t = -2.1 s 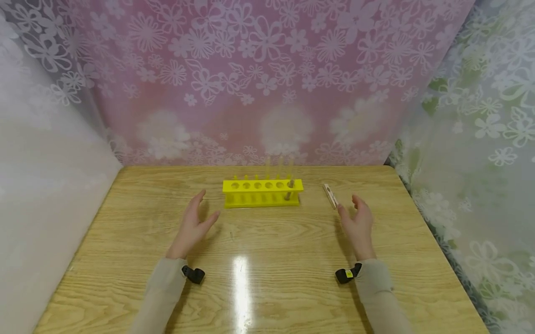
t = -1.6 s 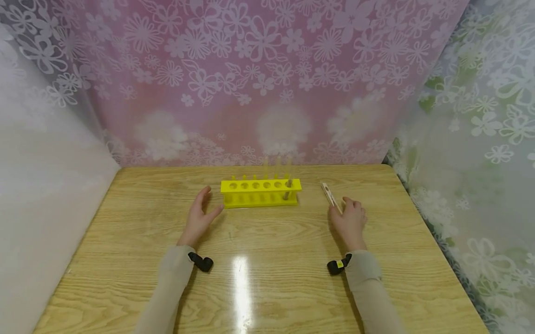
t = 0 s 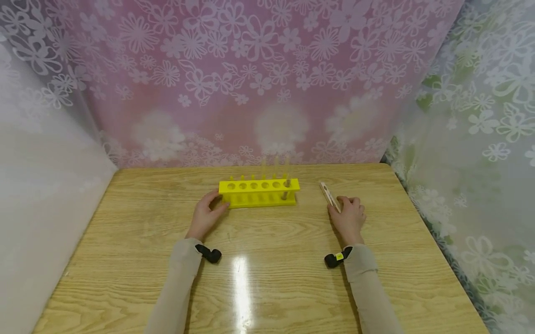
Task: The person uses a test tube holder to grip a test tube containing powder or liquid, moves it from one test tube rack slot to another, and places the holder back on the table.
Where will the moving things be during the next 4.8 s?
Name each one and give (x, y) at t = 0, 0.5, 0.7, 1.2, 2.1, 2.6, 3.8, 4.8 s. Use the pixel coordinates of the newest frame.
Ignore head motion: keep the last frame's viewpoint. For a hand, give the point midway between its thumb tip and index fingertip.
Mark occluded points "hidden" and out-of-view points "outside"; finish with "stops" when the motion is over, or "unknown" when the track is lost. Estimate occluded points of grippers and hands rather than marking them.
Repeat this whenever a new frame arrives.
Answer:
wooden test tube clamp: (331, 197) (332, 196) (333, 196) (332, 195) (330, 191) (331, 189) (323, 180) (313, 177)
right hand: (338, 201) (338, 201) (338, 201) (339, 201) (335, 197) (335, 196) (328, 188) (318, 186)

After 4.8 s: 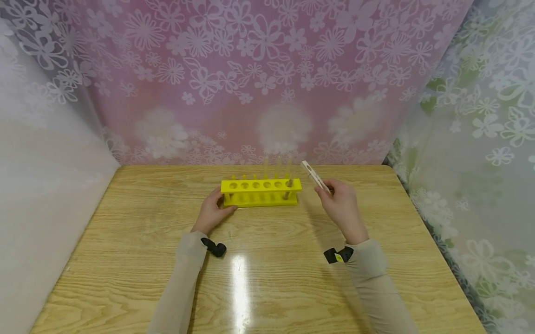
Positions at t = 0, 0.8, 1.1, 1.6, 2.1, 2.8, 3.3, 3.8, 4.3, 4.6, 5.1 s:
wooden test tube clamp: (316, 177) (307, 175) (306, 175) (303, 174) (301, 174) (301, 173) (301, 174) (300, 176) (299, 179) stops
right hand: (321, 187) (314, 186) (312, 186) (311, 184) (310, 184) (311, 184) (311, 183) (311, 184) (310, 186) stops

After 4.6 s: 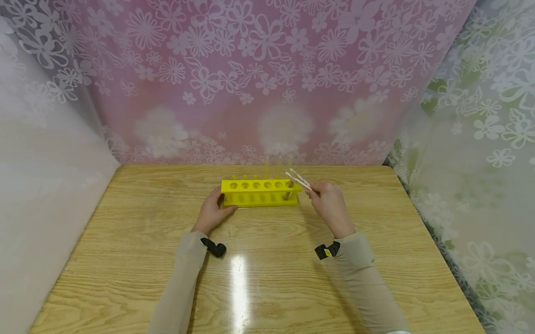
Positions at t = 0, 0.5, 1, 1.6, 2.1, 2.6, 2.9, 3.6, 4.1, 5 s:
wooden test tube clamp: (300, 181) (301, 182) (300, 182) (300, 183) (300, 183) (300, 181) (301, 178) (301, 176) (303, 174) (305, 169)
glass test tube with gray contents: (291, 185) (291, 185) (291, 185) (290, 185) (290, 185) (291, 184) (291, 182) (291, 180) (292, 178) (293, 172)
right hand: (310, 189) (310, 189) (309, 190) (309, 192) (308, 191) (310, 190) (310, 189) (311, 184) (313, 183) (315, 179)

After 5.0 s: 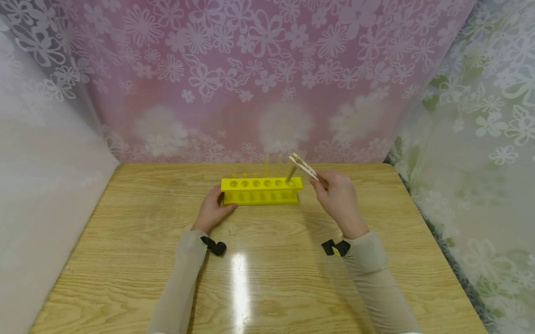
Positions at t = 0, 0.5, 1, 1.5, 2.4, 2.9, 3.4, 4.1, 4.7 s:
wooden test tube clamp: (305, 167) (298, 167) (295, 170) (292, 174) (289, 180) stops
glass test tube with gray contents: (293, 171) (287, 171) (284, 174) (282, 178) (279, 182) stops
right hand: (316, 178) (309, 178) (306, 179) (303, 183) (300, 191) (300, 193) (300, 195) (299, 194) (298, 190)

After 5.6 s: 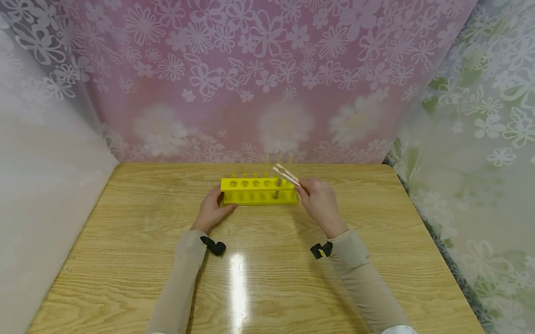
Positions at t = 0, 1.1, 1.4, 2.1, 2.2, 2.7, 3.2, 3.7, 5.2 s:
wooden test tube clamp: (288, 175) (296, 169) (305, 167) (315, 166) (317, 167) (327, 169) (330, 172) (330, 178) (333, 196)
right hand: (300, 184) (306, 179) (312, 180) (321, 177) (323, 177) (330, 179) (334, 181) (334, 188) (338, 202)

